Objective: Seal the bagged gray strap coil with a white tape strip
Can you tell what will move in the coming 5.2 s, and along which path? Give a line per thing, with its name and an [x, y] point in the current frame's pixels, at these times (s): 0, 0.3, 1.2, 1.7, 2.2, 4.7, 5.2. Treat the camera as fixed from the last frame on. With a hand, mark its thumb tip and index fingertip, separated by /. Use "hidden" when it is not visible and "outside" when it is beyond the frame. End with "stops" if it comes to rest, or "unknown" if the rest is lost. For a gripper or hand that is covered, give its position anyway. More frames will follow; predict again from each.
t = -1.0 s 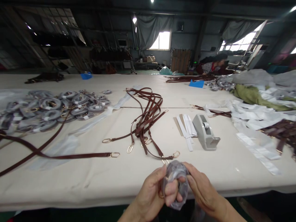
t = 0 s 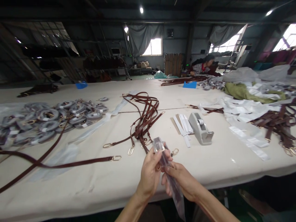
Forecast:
bagged gray strap coil: [162, 157] [161, 155] [148, 160] [148, 162] [148, 164] [145, 161] hidden
left hand: [160, 150]/[163, 147] [168, 159]/[167, 160] [154, 171]/[158, 163] [150, 173]/[155, 166] [144, 169]/[151, 169] [141, 172]/[147, 164] unknown
right hand: [165, 166]/[163, 171] [164, 165]/[167, 177] [160, 177]/[150, 163] [154, 175]/[149, 161] [152, 176]/[148, 166] [191, 149]/[194, 152] [186, 148]/[192, 150]

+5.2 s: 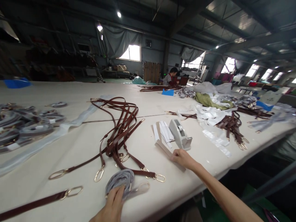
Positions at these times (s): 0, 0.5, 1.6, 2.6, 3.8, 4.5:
bagged gray strap coil: hidden hidden [130, 179] [145, 189] [145, 203] [146, 209]
white paper strip with brown back: [168, 153] [173, 131] [140, 184] [131, 179] [145, 207] [147, 192]
right hand: [169, 159]/[175, 160] [173, 131]/[174, 135] [141, 187]/[147, 197] [145, 197]/[147, 208] [149, 203]/[148, 211] [144, 198]/[146, 193]

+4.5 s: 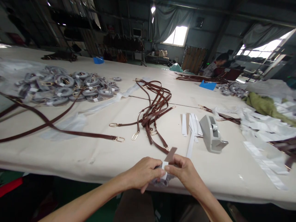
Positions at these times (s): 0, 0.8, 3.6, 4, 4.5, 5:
bagged gray strap coil: [164, 175] [156, 181] [173, 153] [180, 157] [179, 156] [175, 158]
white paper strip with brown back: [167, 164] [164, 185] [169, 153] [177, 156] [176, 159] [173, 160]
left hand: [164, 173]/[158, 178] [162, 166]/[162, 177] [175, 154]/[172, 155] [183, 159]/[180, 160] [180, 162]/[176, 151] [178, 165]/[175, 153]
right hand: [164, 167]/[166, 164] [171, 180]/[158, 165] [222, 145]/[219, 147] [202, 167]/[202, 172] [180, 160]/[183, 169] [177, 160]/[180, 169]

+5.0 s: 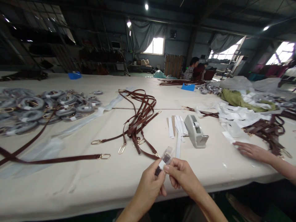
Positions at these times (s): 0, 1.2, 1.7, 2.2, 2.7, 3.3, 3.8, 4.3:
bagged gray strap coil: [164, 163] [162, 172] [164, 176] [162, 186] [159, 175] [157, 176] [155, 186] [160, 185]
white paper strip with brown back: [162, 165] [160, 168] [162, 170] [160, 172] [159, 175] [154, 172] [152, 175] [155, 180]
left hand: [167, 169]/[165, 158] [159, 166]/[162, 176] [160, 167]/[164, 179] [166, 181]/[167, 176] [160, 188]/[157, 171] [154, 180]/[154, 173] [146, 168]/[147, 185] [152, 179]/[162, 181]
right hand: [165, 165]/[169, 173] [166, 172]/[168, 176] [169, 170]/[167, 166] [166, 175]/[166, 175] [163, 187]/[159, 160] [157, 185]/[157, 166] [155, 186]/[155, 168] [163, 172]/[161, 157]

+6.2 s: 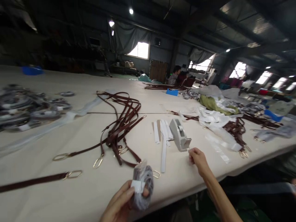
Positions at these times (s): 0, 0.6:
white paper strip with brown back: [137, 186] [145, 186]
left hand: [138, 182]/[147, 186] [143, 188]/[148, 189]
right hand: [185, 144]/[189, 151] [149, 186]/[157, 194]

